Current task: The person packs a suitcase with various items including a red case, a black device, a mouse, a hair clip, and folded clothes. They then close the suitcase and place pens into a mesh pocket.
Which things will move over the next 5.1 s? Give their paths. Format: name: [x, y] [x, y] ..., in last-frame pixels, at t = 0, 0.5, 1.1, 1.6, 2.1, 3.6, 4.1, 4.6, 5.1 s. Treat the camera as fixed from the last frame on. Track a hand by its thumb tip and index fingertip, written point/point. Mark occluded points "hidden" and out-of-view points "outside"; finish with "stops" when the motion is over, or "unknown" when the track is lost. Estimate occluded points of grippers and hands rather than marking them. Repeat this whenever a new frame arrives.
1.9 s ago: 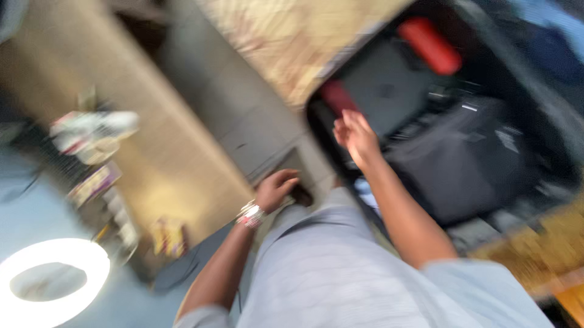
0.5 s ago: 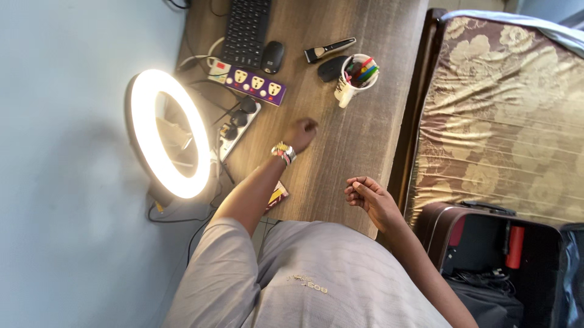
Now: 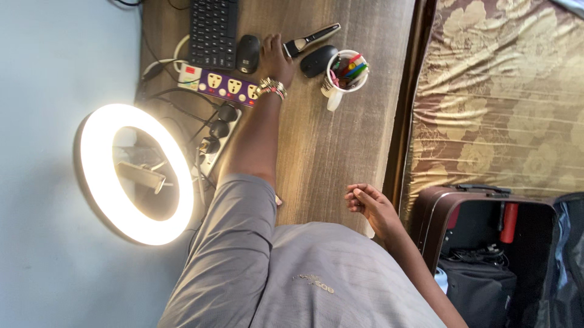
black and gold hair clipper: [311, 40] [308, 37] [311, 141] [343, 202] [350, 200] [403, 232] [458, 264] [496, 275] [461, 226]
dark grey computer mouse: [318, 60] [318, 60] [318, 60] [318, 60] [318, 60] [379, 193] [446, 238] [483, 249] [475, 250]
left hand: [288, 56]/[278, 32] [295, 60]/[285, 44] [299, 174]/[304, 161] [316, 172]/[327, 158] [303, 80]/[303, 55] [378, 211]/[379, 187] [445, 253]/[444, 228] [480, 264]/[475, 237] [469, 265]/[460, 235]
right hand: [358, 190]/[350, 190] [354, 180]/[345, 180] [342, 171]/[328, 172] [339, 198]/[333, 180] [350, 192]/[346, 179] [402, 229]/[397, 216] [460, 257]/[453, 254] [497, 271]/[495, 269] [457, 234]/[465, 227]

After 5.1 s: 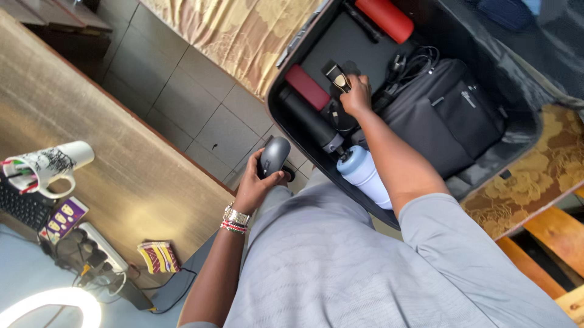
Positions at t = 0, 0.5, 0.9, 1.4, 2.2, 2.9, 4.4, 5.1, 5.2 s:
black and gold hair clipper: [341, 82] [317, 68] [323, 75] stops
dark grey computer mouse: [274, 156] [272, 163] [286, 151] [331, 127] [417, 43] [417, 53] stops
left hand: [282, 174]/[265, 149] [280, 179]/[263, 156] [288, 170]/[277, 138] [322, 156]/[310, 107] [314, 161]/[310, 134] [305, 168]/[304, 143] [361, 239]/[361, 229] outside outside
right hand: [345, 94]/[347, 78] [319, 78]/[320, 58] [310, 96]/[306, 90] [340, 142]/[340, 112] [409, 59]/[434, 36] [388, 101]/[398, 88] outside outside outside

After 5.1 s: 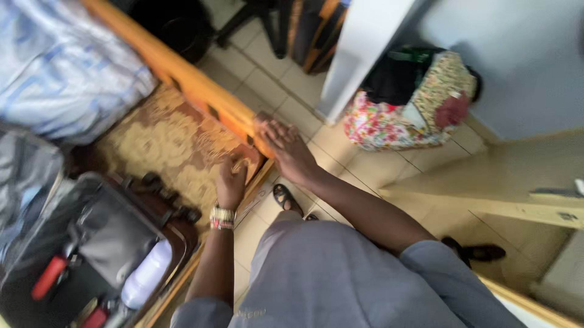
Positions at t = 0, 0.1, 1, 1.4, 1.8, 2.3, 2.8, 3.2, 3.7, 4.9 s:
left hand: [248, 166]/[243, 154] [247, 146]/[240, 132] [235, 101]/[200, 95] [236, 100]/[216, 106] [226, 94]/[210, 102] [228, 89]/[214, 103] [230, 89]/[215, 105] [233, 99]/[224, 112] [231, 108]/[232, 124] outside
right hand: [278, 156]/[265, 132] [279, 155]/[265, 128] [228, 88]/[224, 90] [214, 99]/[209, 102] [213, 99]/[209, 102] [188, 100]/[190, 104] [203, 100]/[203, 108] [221, 103]/[219, 120] [229, 111]/[231, 135] outside

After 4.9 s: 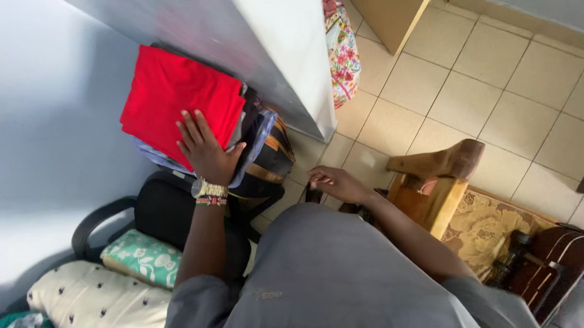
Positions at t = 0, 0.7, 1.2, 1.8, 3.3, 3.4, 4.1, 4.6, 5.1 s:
folded red and grey clothes: [182, 102] [178, 92] [168, 90] [154, 88] [176, 103] [178, 105] [160, 97] [169, 112] [222, 134]
folded black and light grey clothes: hidden hidden [212, 105] [196, 99] hidden hidden [187, 80] stops
left hand: [247, 136]/[194, 105] [207, 131]/[170, 97] [182, 134]/[157, 102] [173, 133]/[143, 116] [205, 167]/[197, 144] [196, 168]/[189, 150] [161, 131]/[160, 120] [189, 159]/[176, 140] [153, 188]/[187, 171]
right hand: [313, 182]/[309, 174] [280, 187]/[277, 181] [237, 153]/[243, 137] [227, 137]/[229, 125] [191, 119]/[198, 116] [189, 122]/[198, 114] [215, 134]/[222, 116] [180, 121]/[184, 121] [249, 168]/[242, 157]

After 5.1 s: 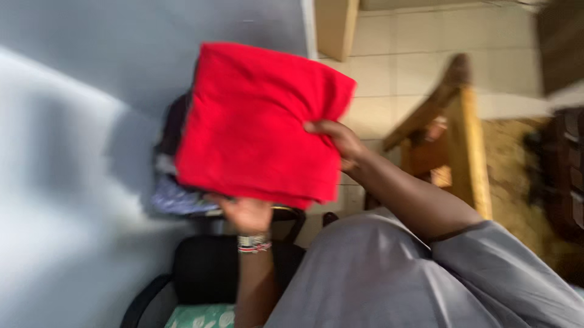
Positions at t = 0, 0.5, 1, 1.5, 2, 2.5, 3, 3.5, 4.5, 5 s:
folded red and grey clothes: [263, 123] [522, 149] [513, 196] [501, 165] [498, 162] stops
folded black and light grey clothes: [173, 137] [173, 137] [173, 137] [173, 137] [173, 137] [173, 137] [173, 137] [201, 124] [204, 127] [210, 133]
left hand: [218, 200]/[243, 171] [458, 129]/[448, 103] [486, 163]/[508, 141] [483, 137]/[500, 120] [495, 162]/[504, 146] [368, 143]/[366, 127] [266, 156]/[225, 130] [220, 148]/[197, 141] [228, 157]/[206, 141] [272, 176]/[253, 159]
right hand: [308, 127]/[294, 127] [550, 180]/[547, 162] [519, 214]/[510, 208] [486, 182]/[483, 183] [473, 190]/[476, 192] [500, 104]/[510, 86] [290, 160]/[285, 145] [279, 156]/[269, 148] [240, 114]/[230, 127] [228, 135]/[251, 120]

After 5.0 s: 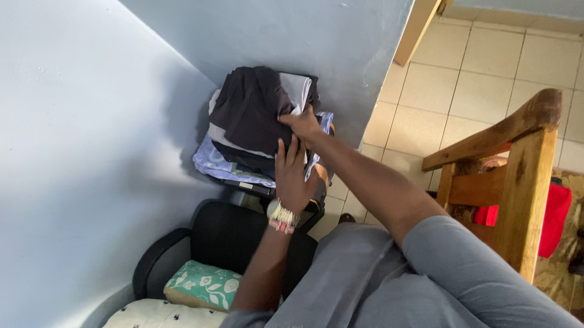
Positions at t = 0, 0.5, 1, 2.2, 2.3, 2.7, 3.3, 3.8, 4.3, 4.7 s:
folded black and light grey clothes: [258, 109] [222, 123] [400, 162] [535, 214] [531, 214] [547, 214] [547, 214] [547, 214] [547, 214] [521, 217]
left hand: [312, 169]/[298, 147] [231, 175]/[250, 163] [314, 149]/[337, 148] outside outside outside outside/[578, 104] outside outside outside
right hand: [279, 116]/[304, 108] [273, 148]/[286, 100] [463, 202]/[470, 160] [534, 238]/[534, 244] [528, 236]/[533, 252] outside [574, 131]/[572, 137] [579, 156]/[572, 170] [549, 199]/[538, 203] [522, 248]/[499, 249]

